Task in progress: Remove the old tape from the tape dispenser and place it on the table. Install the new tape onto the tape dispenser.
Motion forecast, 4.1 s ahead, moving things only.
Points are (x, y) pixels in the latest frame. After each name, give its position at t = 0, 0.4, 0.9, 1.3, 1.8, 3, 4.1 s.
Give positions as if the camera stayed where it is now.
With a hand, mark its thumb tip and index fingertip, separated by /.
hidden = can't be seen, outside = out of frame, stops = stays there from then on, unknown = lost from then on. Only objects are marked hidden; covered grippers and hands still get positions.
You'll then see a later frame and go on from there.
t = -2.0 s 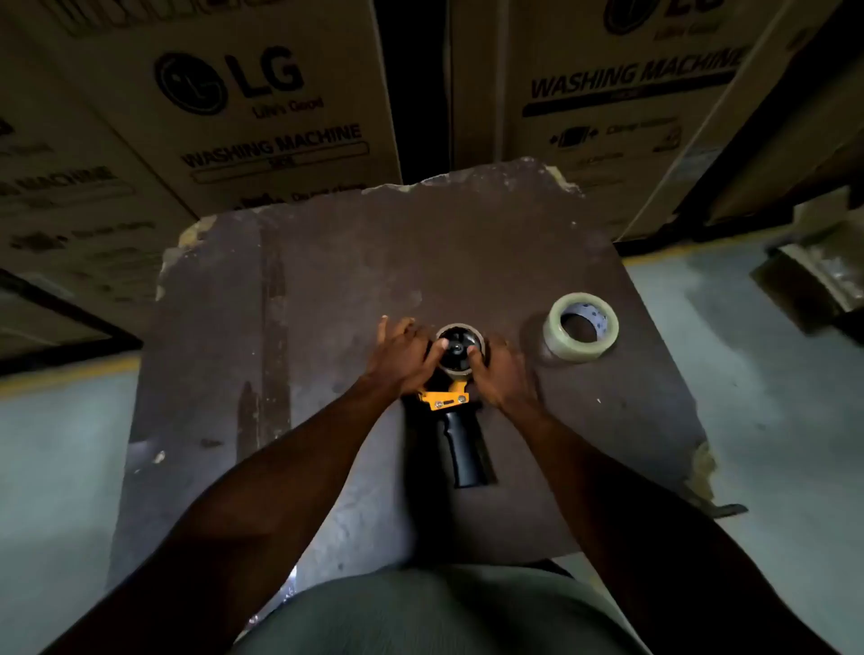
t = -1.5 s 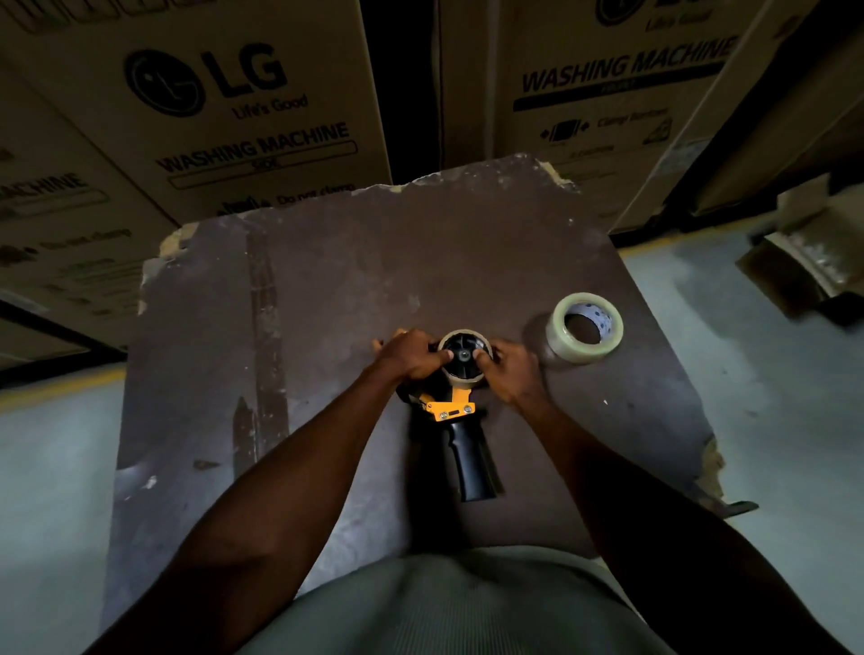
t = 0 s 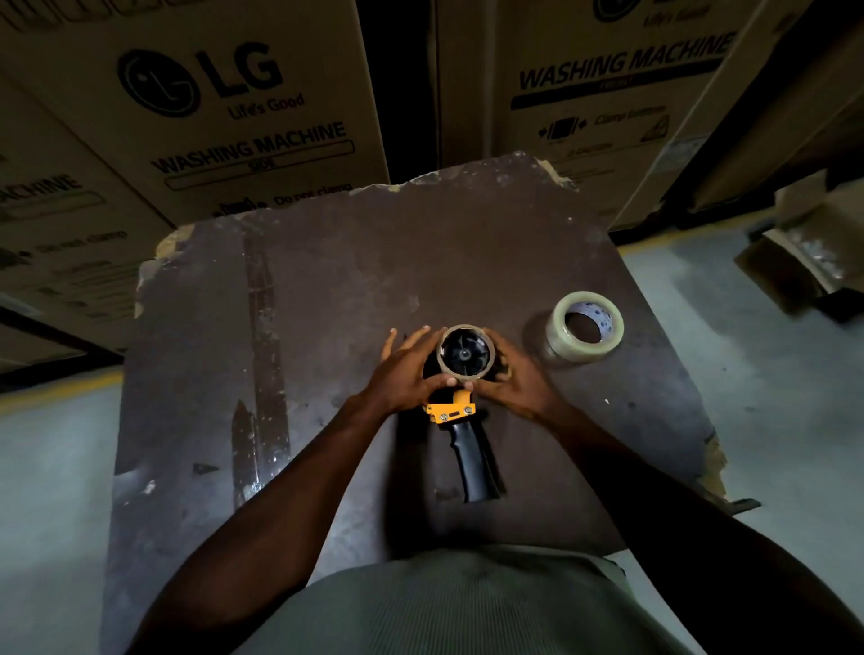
nearly empty tape roll: (466, 352) (466, 350) (468, 349) (472, 346) (491, 353) (661, 458) (660, 461)
left hand: (455, 376)/(441, 326) (457, 372)/(445, 324) (456, 372)/(446, 323) (460, 368)/(449, 319) (477, 379)/(465, 318) (479, 431)/(470, 394) (431, 443)/(428, 418)
right hand: (465, 382)/(469, 332) (464, 379)/(473, 331) (465, 380)/(476, 333) (469, 381)/(483, 326) (487, 390)/(505, 321) (647, 473)/(712, 435) (450, 447)/(478, 468)

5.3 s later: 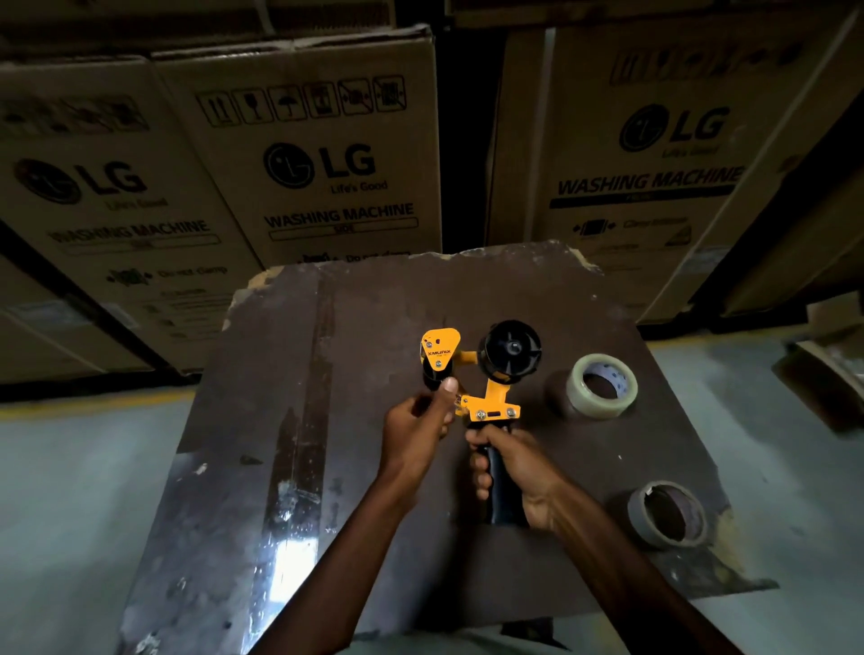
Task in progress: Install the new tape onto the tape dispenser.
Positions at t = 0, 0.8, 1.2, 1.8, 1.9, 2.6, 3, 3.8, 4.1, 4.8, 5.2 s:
orange and black tape dispenser: (489, 402) (498, 386) (478, 416) (470, 446) (471, 446) (464, 450) stops
full roll of clear tape: (601, 386) (601, 386) (601, 386) (601, 386) (601, 386) (602, 383) (591, 386) (548, 409) (534, 412) (509, 413) (511, 422)
left hand: (454, 382)/(457, 407) (455, 391)/(473, 398) (420, 420)/(415, 415) (411, 438)/(404, 428) (418, 438)/(410, 428) (551, 398)/(530, 383) (579, 392)/(552, 381) (550, 380)/(557, 378) (537, 370)/(540, 363) (521, 363)/(526, 361) (531, 384)/(523, 375)
right hand: (467, 440)/(468, 445) (470, 420)/(476, 430) (465, 453)/(468, 460) (457, 480)/(462, 489) (458, 474)/(468, 490) (581, 398)/(611, 362) (579, 399)/(589, 349) (572, 374)/(556, 380) (556, 380)/(536, 375) (526, 414)/(519, 364) (526, 420)/(516, 366)

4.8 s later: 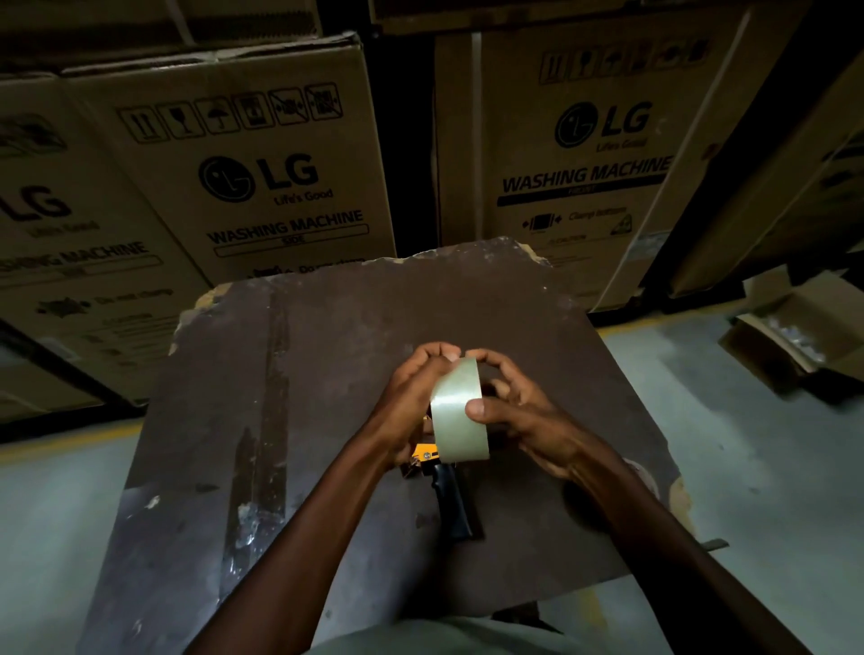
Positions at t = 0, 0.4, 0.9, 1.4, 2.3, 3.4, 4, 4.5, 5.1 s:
full roll of clear tape: (459, 409) (461, 420) (466, 439) (456, 446) (463, 432) (437, 396) stops
left hand: (460, 358)/(466, 356) (470, 378)/(463, 369) (468, 398)/(464, 393) (440, 369)/(444, 384) (391, 406)/(395, 385) (401, 433)/(403, 431) (392, 431)/(396, 429) (392, 419)/(390, 421) (421, 395)/(425, 383)
right hand: (468, 408)/(463, 360) (466, 414)/(458, 361) (478, 451)/(465, 380) (469, 468)/(452, 382) (487, 471)/(451, 375) (456, 433)/(429, 358) (468, 432)/(422, 367) (458, 434)/(419, 367) (455, 432)/(436, 355)

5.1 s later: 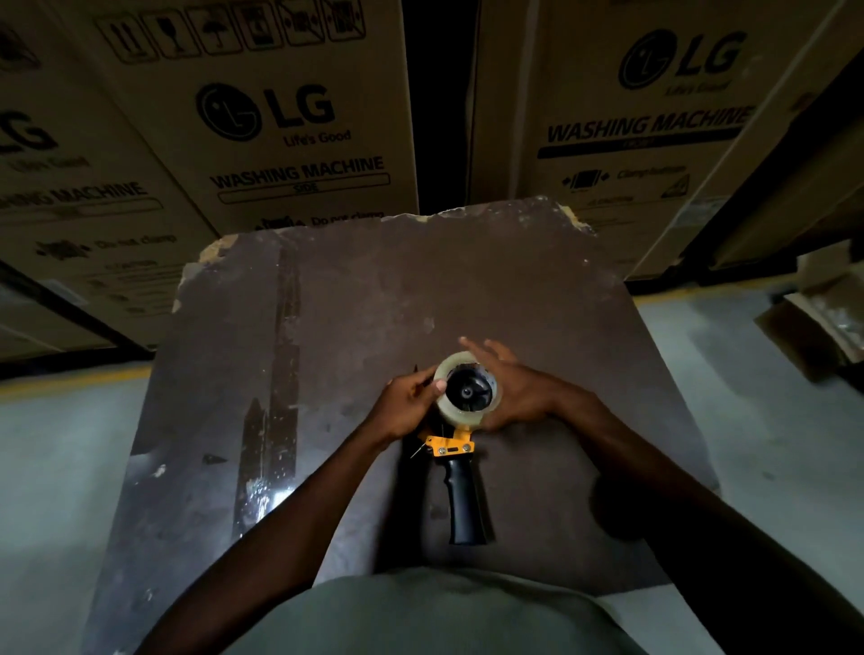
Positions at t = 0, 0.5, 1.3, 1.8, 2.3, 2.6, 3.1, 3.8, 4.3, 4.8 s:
left hand: (445, 384)/(449, 368) (440, 378)/(448, 367) (439, 381)/(445, 373) (443, 392)/(441, 364) (442, 388)/(448, 357) (442, 388)/(449, 361) (438, 419)/(437, 415) (427, 422)/(421, 428) (425, 436)/(416, 443) (404, 454)/(396, 456)
right hand: (481, 428)/(463, 338) (493, 379)/(482, 386) (492, 385)/(484, 393) (490, 379)/(488, 378) (490, 392)/(494, 386) (490, 389)/(495, 387) (490, 395)/(496, 393) (491, 397)/(498, 396) (484, 454)/(491, 469) (448, 492)/(452, 493)

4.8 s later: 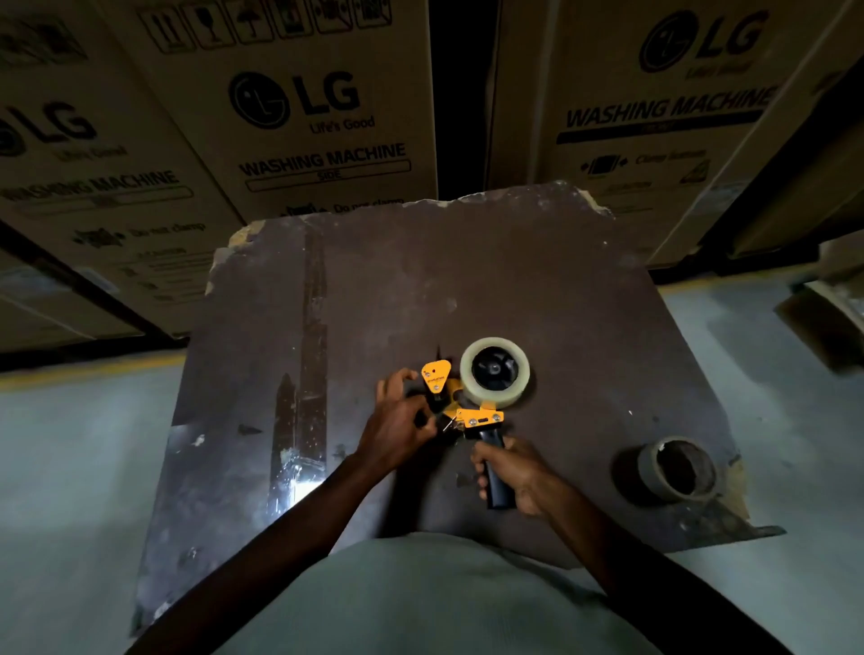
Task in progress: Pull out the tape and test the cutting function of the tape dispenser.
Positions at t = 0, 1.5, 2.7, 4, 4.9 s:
orange and black tape dispenser: (477, 416) (485, 416) (477, 411) (520, 470) (490, 490)
full roll of clear tape: (494, 371) (494, 369) (494, 365) (534, 417) (481, 445)
left hand: (431, 423)/(423, 425) (424, 368)/(427, 361) (443, 378)/(435, 388) (455, 418)/(444, 422) (434, 418)/(434, 421)
right hand: (474, 459)/(478, 460) (487, 453)/(491, 456) (459, 411)/(467, 407) (514, 503)/(531, 516) (492, 531)/(507, 511)

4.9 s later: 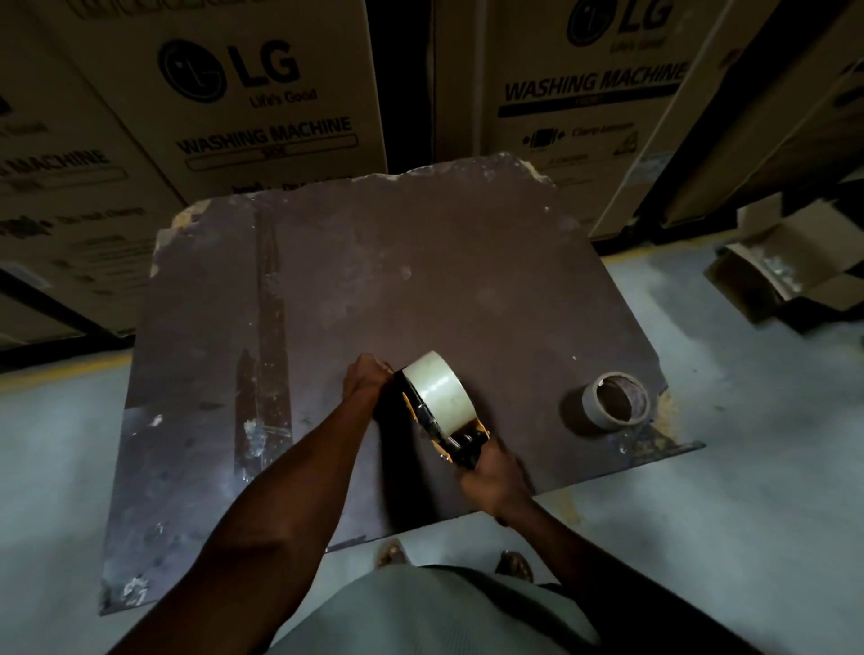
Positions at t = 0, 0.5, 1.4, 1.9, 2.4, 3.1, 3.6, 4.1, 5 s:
orange and black tape dispenser: (450, 435) (467, 461) (479, 481) (497, 510) (511, 537) (523, 571) (530, 578) (538, 597) (542, 591)
full roll of clear tape: (439, 394) (453, 427) (468, 440) (483, 469) (499, 495) (508, 527) (514, 534) (526, 551) (547, 542)
left hand: (394, 377)/(395, 380) (419, 374)/(393, 391) (399, 462)/(407, 426) (422, 465)/(419, 431) (421, 467)/(419, 429) (420, 469)/(419, 430) (438, 466)/(421, 428) (442, 475)/(425, 429) (441, 475)/(425, 430)
right hand: (453, 470)/(466, 452) (462, 499)/(476, 495) (478, 524)/(481, 505) (490, 550)/(501, 536) (513, 579)/(522, 576) (523, 611)/(534, 608) (526, 626)/(535, 615) (535, 643)/(539, 638) (548, 654)/(546, 647)

